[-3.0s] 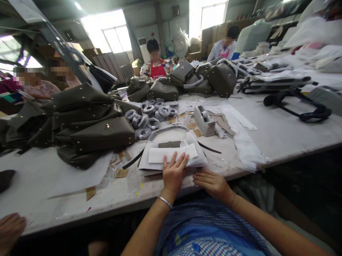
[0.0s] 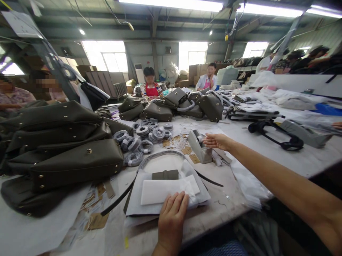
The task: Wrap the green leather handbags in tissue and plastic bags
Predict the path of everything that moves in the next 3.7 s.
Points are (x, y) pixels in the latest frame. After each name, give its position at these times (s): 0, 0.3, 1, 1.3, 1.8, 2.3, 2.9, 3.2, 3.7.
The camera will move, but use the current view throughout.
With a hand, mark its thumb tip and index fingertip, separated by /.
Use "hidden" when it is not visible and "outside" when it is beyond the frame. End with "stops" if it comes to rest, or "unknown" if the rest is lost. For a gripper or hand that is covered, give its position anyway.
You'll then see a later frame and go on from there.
piece of clear tape: (204, 139) (213, 155) (221, 155) (219, 175) (186, 189) (184, 190) hidden hidden hidden
left hand: (185, 206)/(189, 195) (184, 205)/(189, 195) (183, 205)/(188, 195) (183, 206)/(188, 196) (184, 205)/(187, 196) (184, 205)/(189, 194) (186, 208)/(189, 199) (185, 212)/(190, 198) (184, 222)/(193, 206)
right hand: (204, 134)/(204, 138) (215, 156)/(214, 161) (224, 159)/(225, 161) (224, 179)/(222, 181) (190, 196)/(192, 192) (187, 190)/(186, 188) (177, 162)/(176, 160) (181, 184)/(176, 171) (185, 184)/(178, 175)

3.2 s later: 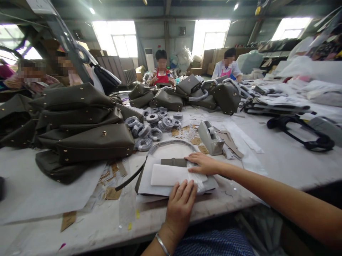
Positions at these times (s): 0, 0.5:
left hand: (193, 197)/(198, 186) (190, 206)/(201, 193)

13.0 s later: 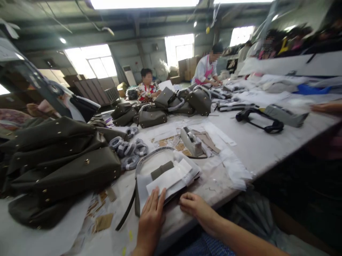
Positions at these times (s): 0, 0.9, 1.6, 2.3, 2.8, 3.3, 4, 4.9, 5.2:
green handbag wrapped in tissue with white foam pad: (167, 179) (154, 172) (151, 167) (179, 188) (188, 189) stops
white tissue strip: (185, 170) (163, 153) (159, 148) (187, 166) (208, 180) stops
white tissue strip: hidden (186, 180) (179, 210) (179, 227) (163, 168) (157, 164) (172, 201) (177, 209) (178, 206)
left hand: (157, 206)/(165, 189) (150, 196)/(145, 184) (147, 194)/(138, 183) (171, 217)/(179, 205) (183, 227)/(189, 216) (181, 221)/(188, 211) (180, 215)/(180, 203) (175, 220)/(179, 205) (174, 219)/(178, 206)
right hand: (181, 199)/(182, 200) (185, 213)/(178, 195) (170, 191)/(168, 175) (177, 172)/(174, 171) (163, 164)/(166, 163) (151, 157)/(155, 153) (180, 212)/(173, 217) (172, 184)/(170, 178) (167, 184)/(166, 185)

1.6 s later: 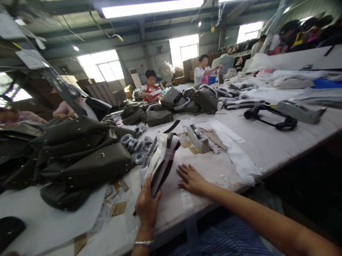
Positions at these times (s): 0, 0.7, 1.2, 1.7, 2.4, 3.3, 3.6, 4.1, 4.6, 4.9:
green handbag wrapped in tissue with white foam pad: (160, 161) (187, 181) (196, 182) stops
white tissue strip: (167, 144) (194, 161) (216, 174) stops
white tissue strip: (187, 203) (188, 216) (171, 164) (166, 158) (181, 192) (186, 201) (187, 199) (186, 195) stops
left hand: (157, 186)/(149, 174) (180, 206)/(188, 196) (192, 216)/(197, 206) (190, 211)/(196, 202) (189, 206)/(189, 194) (184, 210)/(187, 196) (183, 209)/(187, 197) (186, 210)/(187, 196) stops
right hand: (178, 185)/(176, 171) (185, 166)/(181, 165) (171, 160)/(173, 160) (160, 152)/(163, 149) (189, 201)/(183, 205) (180, 177)/(178, 172) (175, 178)/(174, 179) (190, 211)/(182, 187) (195, 204)/(183, 190) (212, 225)/(199, 226)

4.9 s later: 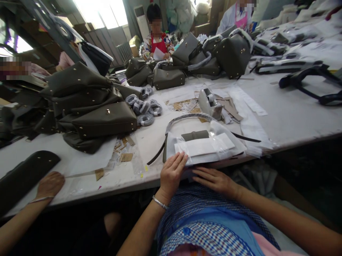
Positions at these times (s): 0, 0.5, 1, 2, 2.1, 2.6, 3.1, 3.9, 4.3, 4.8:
white tissue strip: (185, 156) (193, 184) (196, 190) (182, 151) (182, 150) (182, 153) (182, 151) (183, 152) stops
piece of clear tape: hidden hidden hidden hidden hidden hidden (215, 96) (229, 109) (202, 146) (181, 152)
left hand: (185, 166)/(189, 155) (185, 166)/(189, 156) (183, 165)/(188, 157) (182, 164)/(186, 156) (182, 164)/(185, 154) (177, 164)/(184, 154) (180, 165)/(184, 155) (176, 165)/(184, 155) (178, 165)/(184, 154) (181, 164)/(183, 153)
right hand: (205, 180)/(194, 179) (197, 181)/(189, 181) (200, 189)/(190, 190) (183, 148)/(185, 144) (184, 146)/(185, 142) (214, 93)/(213, 98) (216, 92)/(216, 95) (236, 113)/(234, 115) (204, 147)/(208, 149) (185, 152)/(185, 151)

